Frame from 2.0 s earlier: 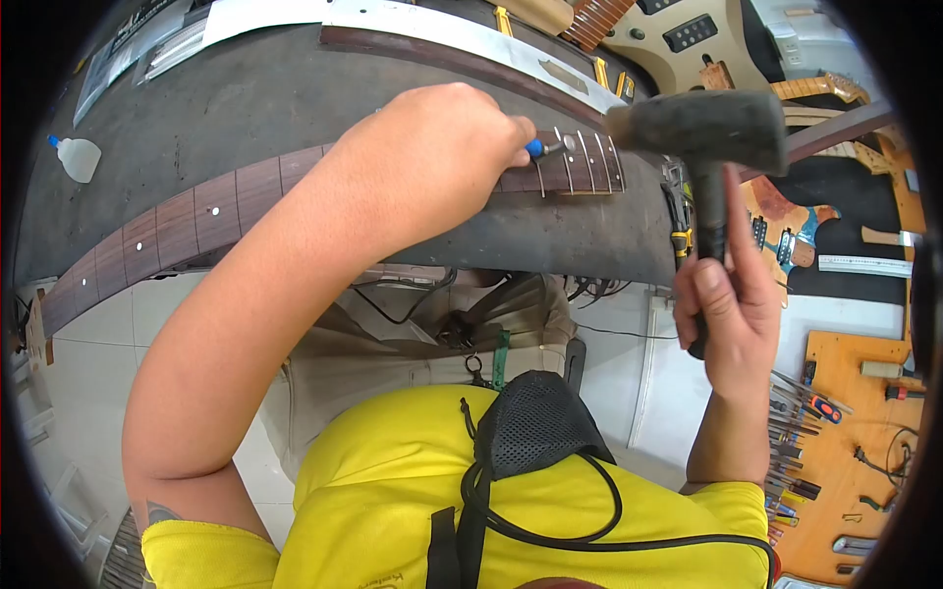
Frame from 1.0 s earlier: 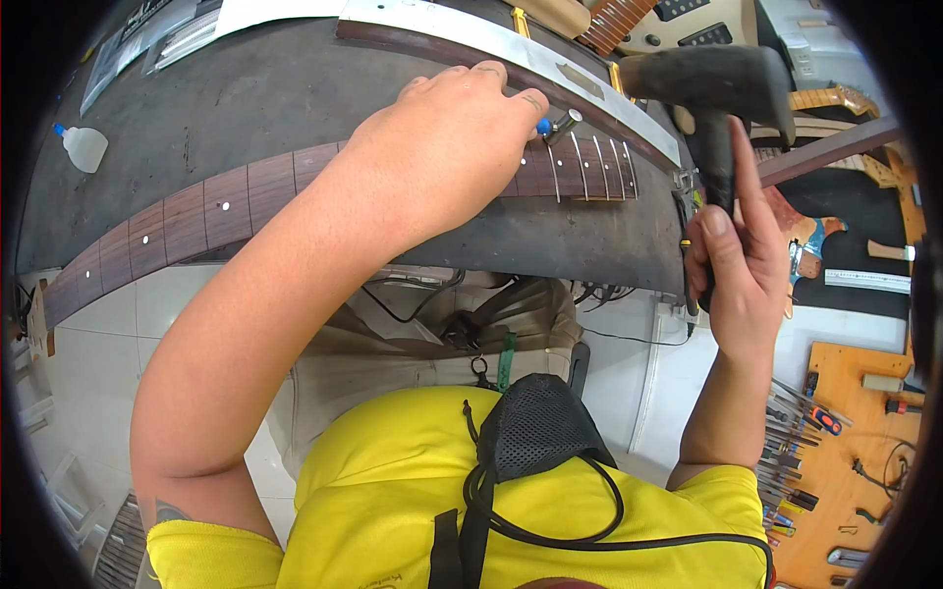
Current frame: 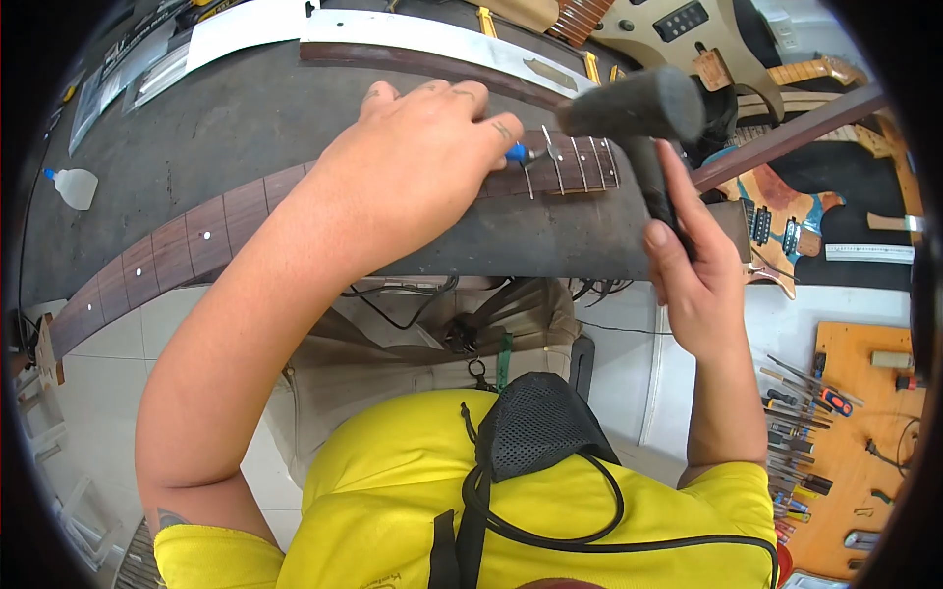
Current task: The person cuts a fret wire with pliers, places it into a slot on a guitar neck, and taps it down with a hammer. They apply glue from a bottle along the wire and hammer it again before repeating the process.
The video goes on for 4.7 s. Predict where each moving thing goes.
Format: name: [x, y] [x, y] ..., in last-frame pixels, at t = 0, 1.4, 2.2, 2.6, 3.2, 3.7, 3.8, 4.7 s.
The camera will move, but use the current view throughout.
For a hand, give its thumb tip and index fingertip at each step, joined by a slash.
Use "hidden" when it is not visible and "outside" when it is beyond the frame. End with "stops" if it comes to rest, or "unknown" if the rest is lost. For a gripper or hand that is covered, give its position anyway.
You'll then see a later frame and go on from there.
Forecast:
black rubber mallet: [631, 112] [719, 173] [573, 73] [569, 75] [588, 80] [612, 61] [619, 67] [587, 83]
blue-handled fret setting tool: [517, 152] [224, 132] stops
glue bottle with blue tip: [74, 187] [74, 182] [383, 77] [388, 86] [389, 76] [426, 93] [423, 95] [439, 96]
left hand: [486, 152]/[489, 134] [73, 187]/[59, 170] [417, 72]/[411, 65] [410, 98]/[408, 82] [370, 76]/[374, 53] [408, 86]/[414, 49] [396, 98]/[403, 60] [420, 98]/[418, 59]
right hand: [663, 212]/[682, 138] [747, 151]/[720, 156] [528, 71]/[551, 82] [528, 74]/[548, 83] [551, 81]/[566, 90] outside [646, 7]/[633, 2] [591, 17]/[599, 40]

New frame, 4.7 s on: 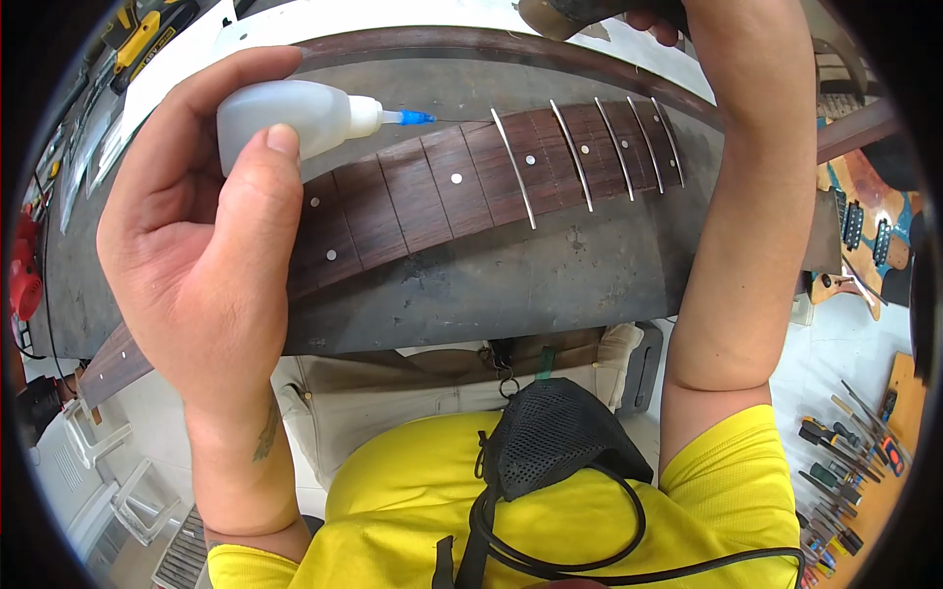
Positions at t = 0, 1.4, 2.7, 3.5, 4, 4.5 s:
black rubber mallet: [589, 12] [575, 16] [562, 13] outside outside outside
glue bottle with blue tip: [299, 118] [301, 114] [288, 123] [101, 140] [98, 199] [91, 197]
left hand: [274, 132]/[279, 64] [275, 126]/[286, 57] [255, 134]/[267, 61] [93, 150]/[95, 123] [107, 190]/[77, 189] unknown
right hand: outside outside outside [431, 40]/[534, 49] [445, 21]/[545, 62] [539, 43]/[595, 32]

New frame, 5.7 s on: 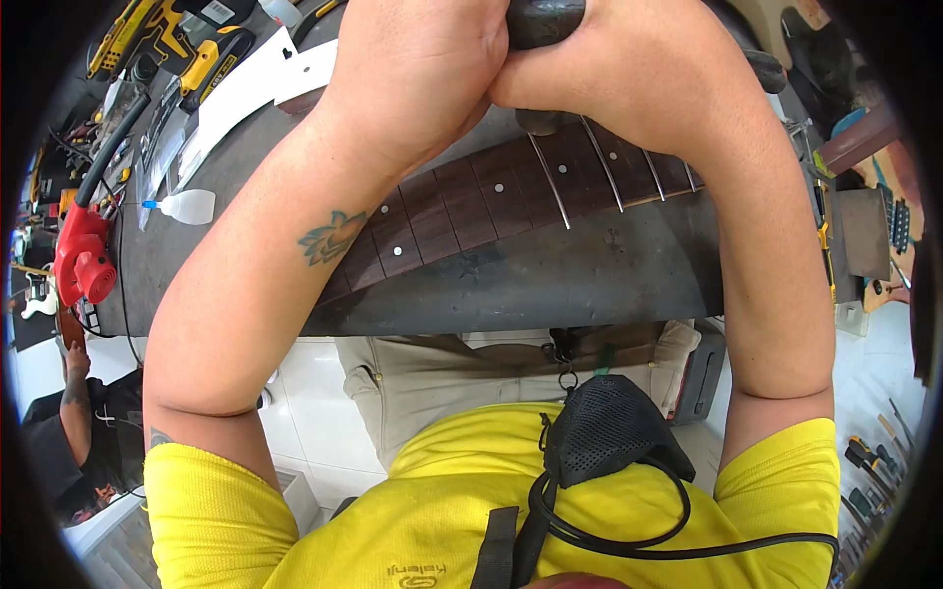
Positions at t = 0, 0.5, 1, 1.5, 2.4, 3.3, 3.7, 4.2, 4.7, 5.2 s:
black rubber mallet: [542, 24] [524, 19] [524, 16] [549, 32] [544, 37] [537, 23] [534, 22] [533, 19] stops
right hand: [523, 95]/[531, 39] [508, 79]/[537, 42] [495, 67]/[517, 18] [492, 81]/outside [517, 86]/[531, 24] [482, 83]/[533, 48] [476, 83]/[532, 43] [496, 81]/[549, 49] [488, 83]/[537, 45] [493, 81]/[539, 46]

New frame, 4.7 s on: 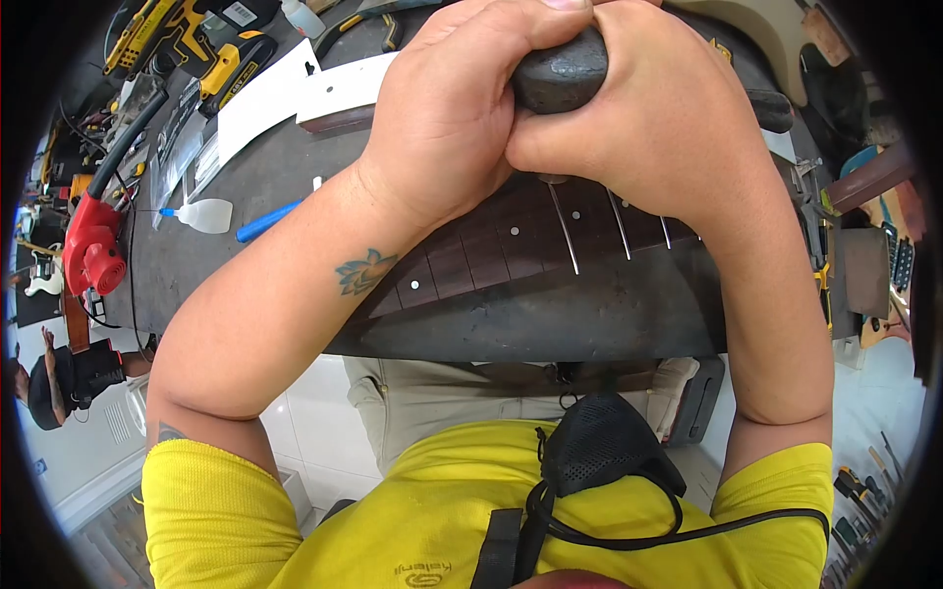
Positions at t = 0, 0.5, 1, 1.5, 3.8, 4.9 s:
black rubber mallet: [560, 77] [559, 76] [561, 76] [561, 79] [617, 81] [686, 72]
left hand: outside outside/[648, 1] outside/[652, 0] outside [638, 34]/[668, 25] [208, 206]/[194, 199]
right hand: [516, 141]/[564, 98] [523, 146]/[567, 104] [517, 148]/[564, 108] [529, 142]/[569, 108] [542, 107]/[557, 49] [630, 13]/[671, 34]

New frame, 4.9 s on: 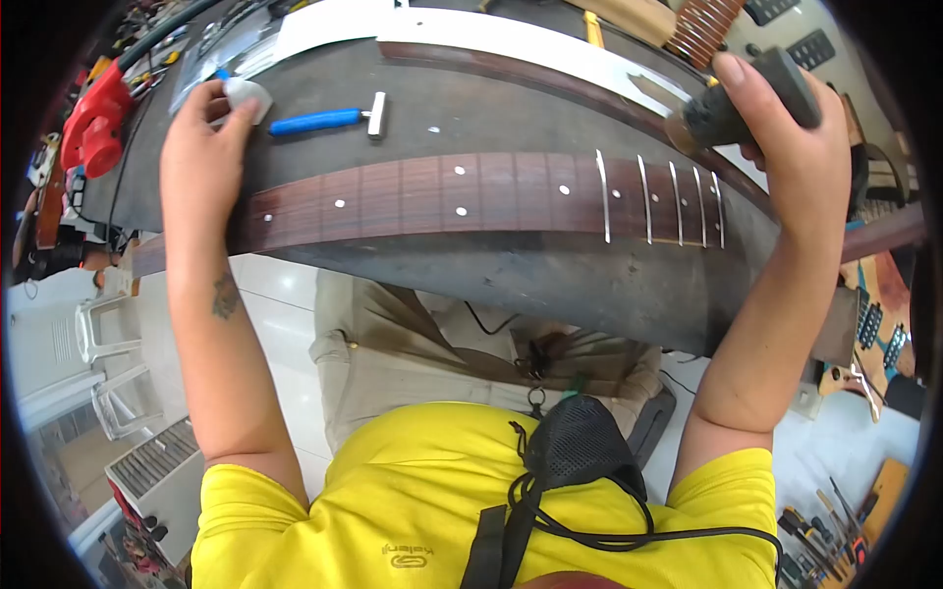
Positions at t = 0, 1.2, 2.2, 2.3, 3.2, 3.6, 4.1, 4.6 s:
black rubber mallet: [737, 106] [728, 115] [717, 119] [718, 120] [717, 123] stops
glue bottle with blue tip: [245, 97] [481, 175] stops
left hand: [251, 91]/[235, 84] [461, 192]/[494, 139] [464, 190]/[488, 139] [464, 191]/[488, 139] [467, 185]/[489, 139] [471, 188]/[492, 137] [464, 190]/[488, 138] [469, 185]/[489, 126]
right hand: [717, 53]/[730, 79] [713, 68]/[727, 87] [687, 68]/[731, 66] [690, 60]/[735, 65] [672, 62]/[749, 65] [687, 63]/[749, 70] [650, 75]/[730, 68] [653, 80]/[728, 67]

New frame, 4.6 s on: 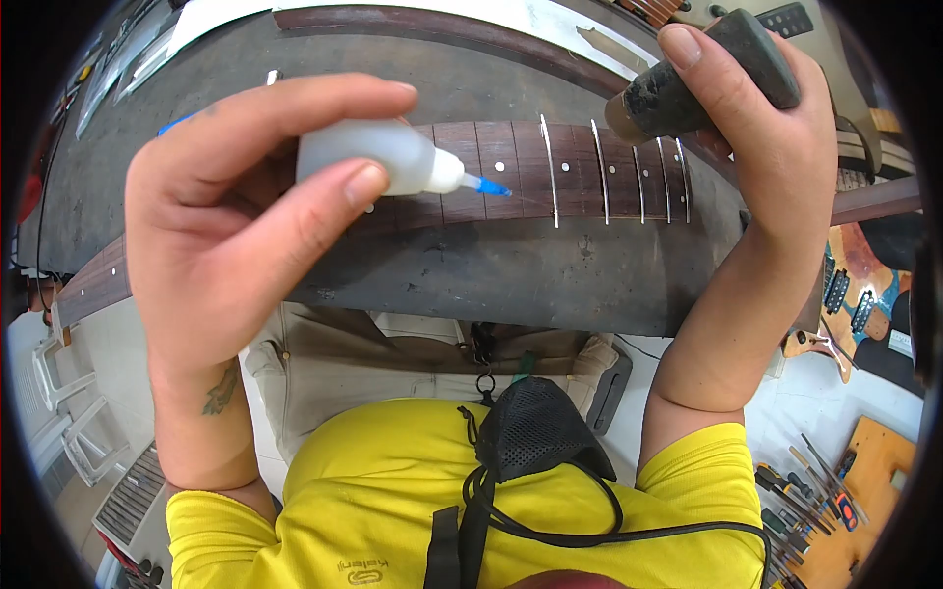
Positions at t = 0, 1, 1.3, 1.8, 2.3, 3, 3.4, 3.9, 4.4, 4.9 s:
black rubber mallet: [693, 84] [675, 259] [667, 233] [658, 238] [646, 243] [650, 246] [647, 241] stops
glue bottle with blue tip: [380, 155] [99, 142] [96, 187] stops
left hand: [365, 178]/[391, 93] [112, 144]/[99, 132] unknown
right hand: [620, 25]/[713, 21] [605, 244]/[672, 191] [596, 224]/[665, 184] [589, 232]/[649, 193] [581, 230]/[645, 194] [577, 231]/[633, 206] stops

